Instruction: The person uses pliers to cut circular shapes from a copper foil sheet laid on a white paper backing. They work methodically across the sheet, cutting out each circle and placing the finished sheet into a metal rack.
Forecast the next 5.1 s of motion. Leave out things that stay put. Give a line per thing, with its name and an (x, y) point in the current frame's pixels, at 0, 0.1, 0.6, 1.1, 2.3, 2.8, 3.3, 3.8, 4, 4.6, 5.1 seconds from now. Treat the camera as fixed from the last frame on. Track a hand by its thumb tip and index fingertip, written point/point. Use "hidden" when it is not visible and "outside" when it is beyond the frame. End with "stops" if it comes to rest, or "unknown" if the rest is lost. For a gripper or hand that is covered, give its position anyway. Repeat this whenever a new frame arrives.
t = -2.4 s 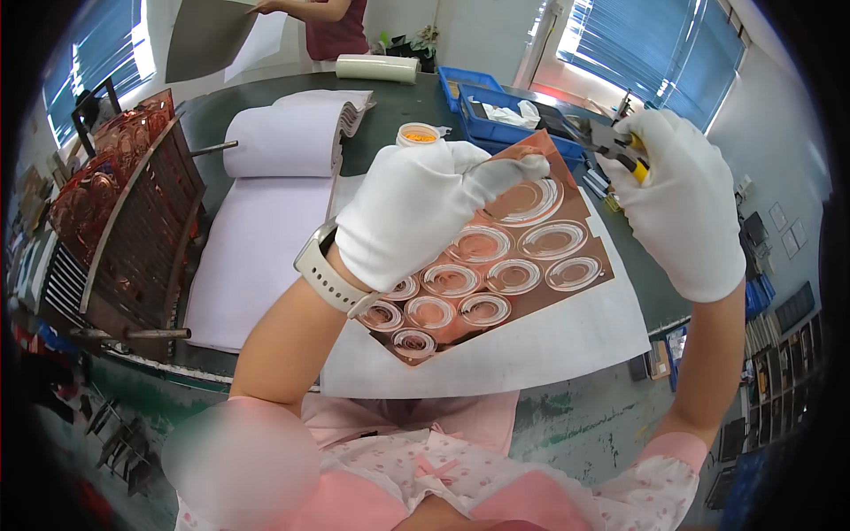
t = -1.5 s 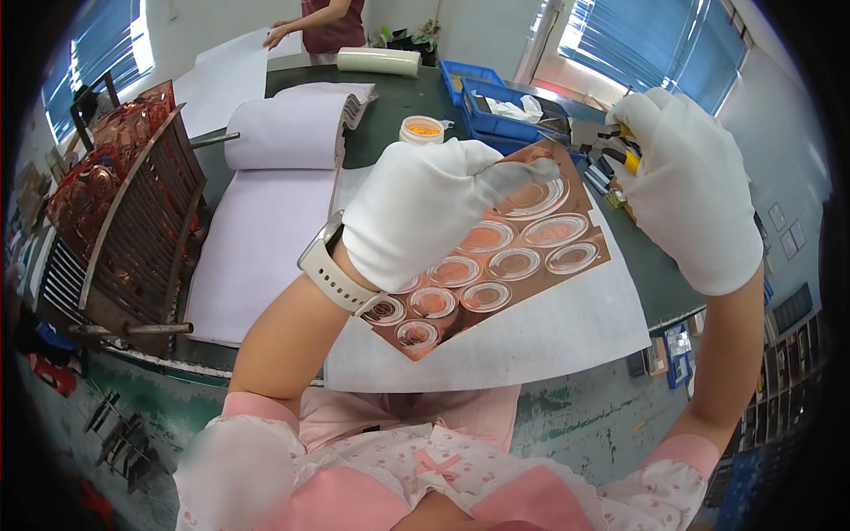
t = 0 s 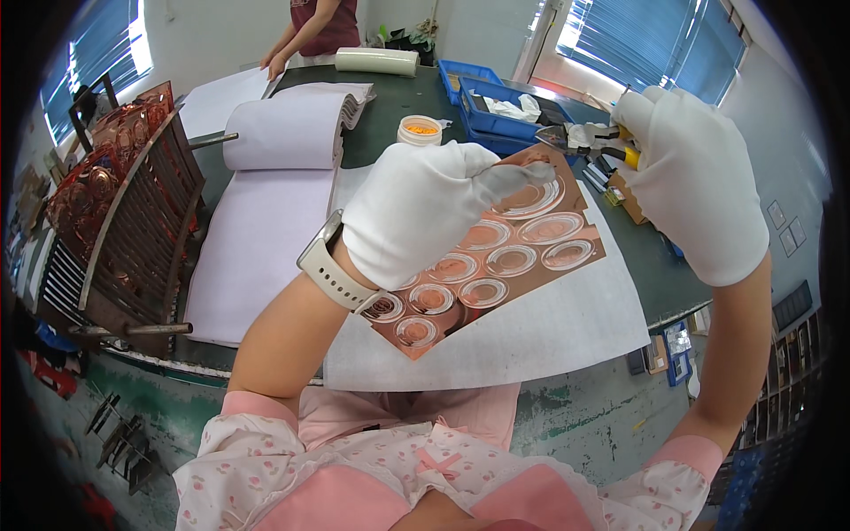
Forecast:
yellow-handled cutting pliers: (594, 142) (595, 142) (593, 143) (594, 143) (580, 138) (572, 133) (565, 133) (561, 130) stops
left hand: (488, 199)/(520, 171) (487, 200)/(525, 170) (483, 198)/(529, 169) (476, 199)/(523, 168) (489, 182)/(508, 166) (494, 177)/(507, 159) (487, 176)/(505, 162) (489, 175)/(499, 156) (477, 176)/(506, 160) stops
right hand: (627, 166)/(632, 119) (626, 164)/(634, 118) (623, 167)/(635, 113) (622, 168)/(637, 114) (600, 148)/(599, 122) (577, 146)/(593, 124) (572, 148)/(582, 126) (558, 149)/(581, 126) (559, 144)/(582, 120) (581, 137)/(582, 118) (575, 139)/(581, 119)

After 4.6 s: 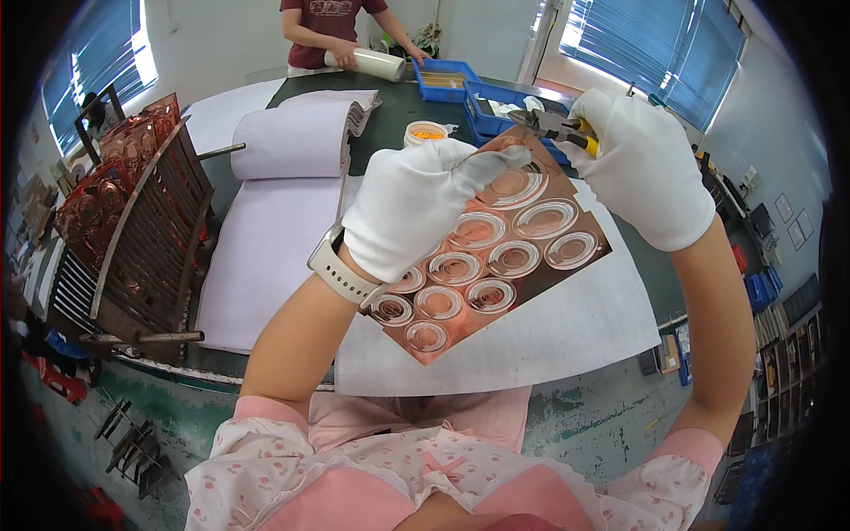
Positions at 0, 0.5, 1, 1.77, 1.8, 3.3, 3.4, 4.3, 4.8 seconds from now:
left hand: (483, 182)/(515, 160) (479, 182)/(511, 161) (481, 182)/(513, 162) (475, 185)/(518, 161) (475, 185)/(520, 161) (479, 179)/(498, 164) (483, 178)/(500, 163) (494, 177)/(502, 156) (487, 175)/(495, 158)
right hand: (583, 140)/(583, 120) (577, 142)/(583, 121) (582, 137)/(585, 122) (598, 127)/(593, 120) (599, 125)/(595, 120) (611, 112)/(615, 94) (616, 93)/(609, 88) (614, 85)/(600, 84) (620, 87)/(601, 82)

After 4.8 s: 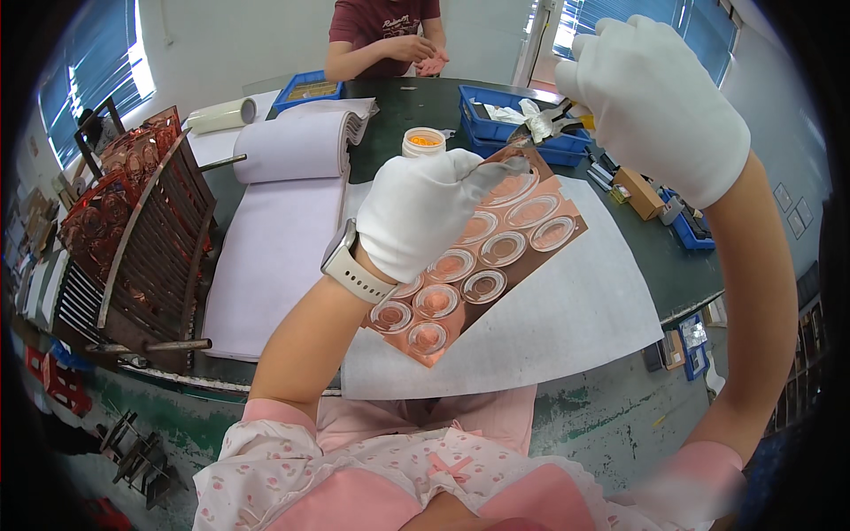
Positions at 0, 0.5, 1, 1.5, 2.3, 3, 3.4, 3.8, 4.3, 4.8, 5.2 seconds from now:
embossed copper foil sheet: (471, 252) (472, 253) (471, 252) (470, 253) (470, 253) (464, 260) (465, 268) (454, 258) (440, 271) (406, 330) (408, 331)
yellow-handled cutting pliers: (551, 117) (552, 117) (550, 116) (548, 117) (548, 117) (553, 148) (549, 144) (629, 106) (623, 95) (608, 128) (612, 111)
left hand: (484, 180)/(492, 162) (486, 183)/(501, 166) (487, 181)/(499, 164) (488, 181)/(498, 165) (483, 184)/(496, 166) (473, 186)/(472, 171) (486, 173)/(494, 159) (464, 165)/(472, 153) (460, 175)/(457, 163) (479, 158)/(462, 173) (470, 170)/(462, 170)
right hand: (610, 88)/(591, 84) (607, 88)/(592, 83) (604, 87)/(588, 82) (606, 89)/(589, 87) (609, 89)/(588, 85) (557, 177)/(581, 196) (547, 188)/(575, 207) (599, 113)/(610, 144) (584, 100)/(598, 130) (574, 112)/(592, 146) (580, 96)/(594, 133)

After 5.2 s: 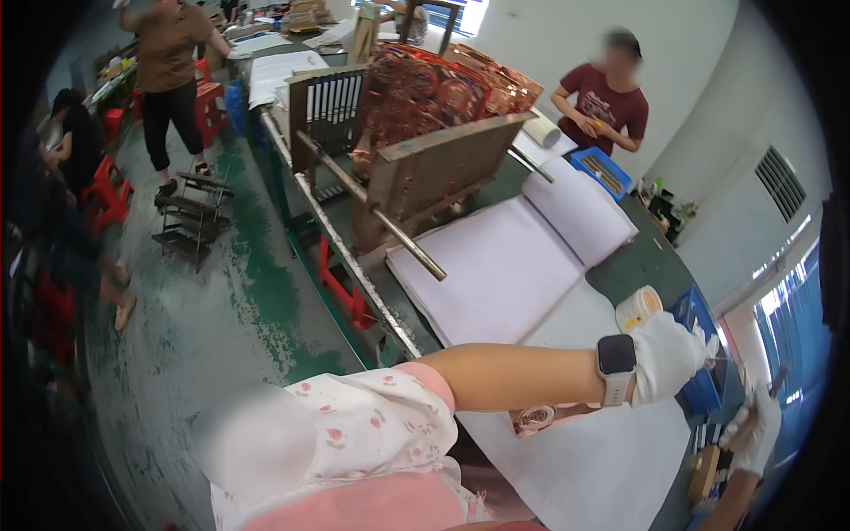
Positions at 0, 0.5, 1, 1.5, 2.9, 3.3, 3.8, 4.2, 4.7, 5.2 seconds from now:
embossed copper foil sheet: (549, 416) (544, 411) (541, 410) (532, 416) (647, 372) (649, 343) (609, 343) (596, 396) (576, 434) (557, 434)
yellow-handled cutting pliers: (762, 402) (751, 413) (740, 422) (698, 416) (690, 455) (654, 443) (621, 455) (593, 500) outside outside
left hand: (684, 366)/(681, 361) (670, 365)/(668, 361) (664, 360)/(664, 354) (670, 367)/(670, 358) (690, 302)/(689, 295) (684, 226)/(688, 223) (615, 219)/(619, 216) (616, 299)/(622, 304) (570, 464)/(592, 448) (517, 502)/(553, 491)
right hand: (759, 379)/(745, 407) (770, 376)/(756, 395) (750, 380)/(740, 393) (724, 384)/(715, 406) (700, 455)/(706, 426) (652, 437)/(651, 426) (623, 447)/(619, 437) (586, 492)/(586, 480) (527, 529)/(523, 524) (517, 518)/(513, 516)

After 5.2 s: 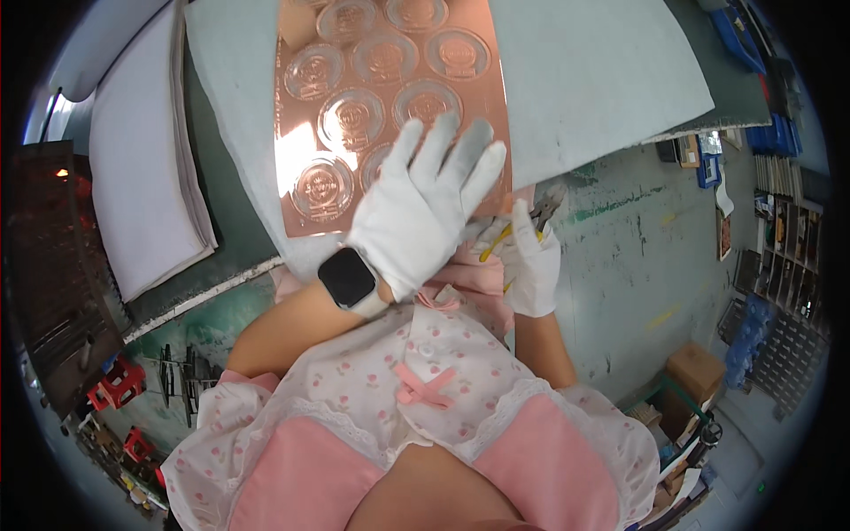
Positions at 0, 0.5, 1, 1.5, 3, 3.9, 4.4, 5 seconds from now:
embossed copper foil sheet: (390, 86) (392, 81) (375, 62) (371, 66) (337, 71) (372, 122) stops
yellow-handled cutting pliers: (534, 223) (538, 222) (596, 2) outside outside (643, 176) (575, 199) (580, 187)
left hand: (471, 213)/(489, 154) (326, 214)/(320, 166) (352, 149)/(313, 90) (283, 85)/(271, 65) (278, 18)/(268, 31) (390, 170)/(376, 93) (546, 201)/(545, 111) (541, 196)/(547, 113)
right hand: (509, 214)/(505, 210) (514, 221)/(511, 222) outside outside outside (649, 147)/(630, 166) (549, 207)/(566, 224) (540, 202)/(580, 225)

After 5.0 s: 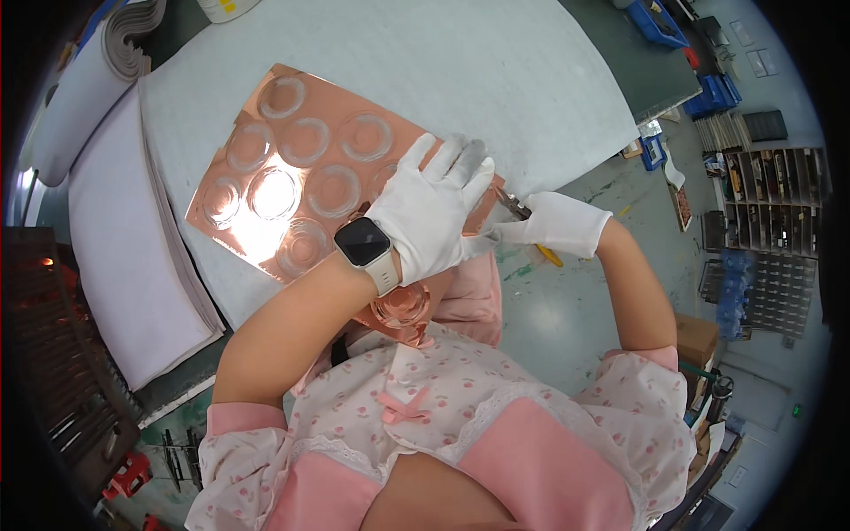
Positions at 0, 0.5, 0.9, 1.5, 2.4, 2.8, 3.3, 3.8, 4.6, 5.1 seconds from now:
embossed copper foil sheet: (340, 195) (341, 191) (341, 190) (343, 190) (342, 192) (342, 189) (338, 191) (327, 197) (65, 161) (116, 230)
yellow-handled cutting pliers: (526, 216) (534, 215) (530, 209) (529, 207) (526, 205) (524, 204) (536, 213) (586, 157) (274, 66) (239, 133)
left hand: (494, 234)/(486, 161) (489, 229)/(487, 160) (493, 229)/(486, 159) (497, 231)/(486, 161) (501, 227)/(488, 159) (497, 229)/(486, 161) (494, 230)/(485, 157) (454, 290)/(434, 278) unknown
right hand: (495, 238)/(534, 247) (502, 237)/(546, 247) (505, 234)/(542, 241) (508, 236)/(538, 238) (530, 227)/(545, 237) (523, 232)/(542, 241) (518, 223)/(538, 235) (575, 136)/(558, 143) (228, 80)/(218, 78) (200, 154)/(214, 156)

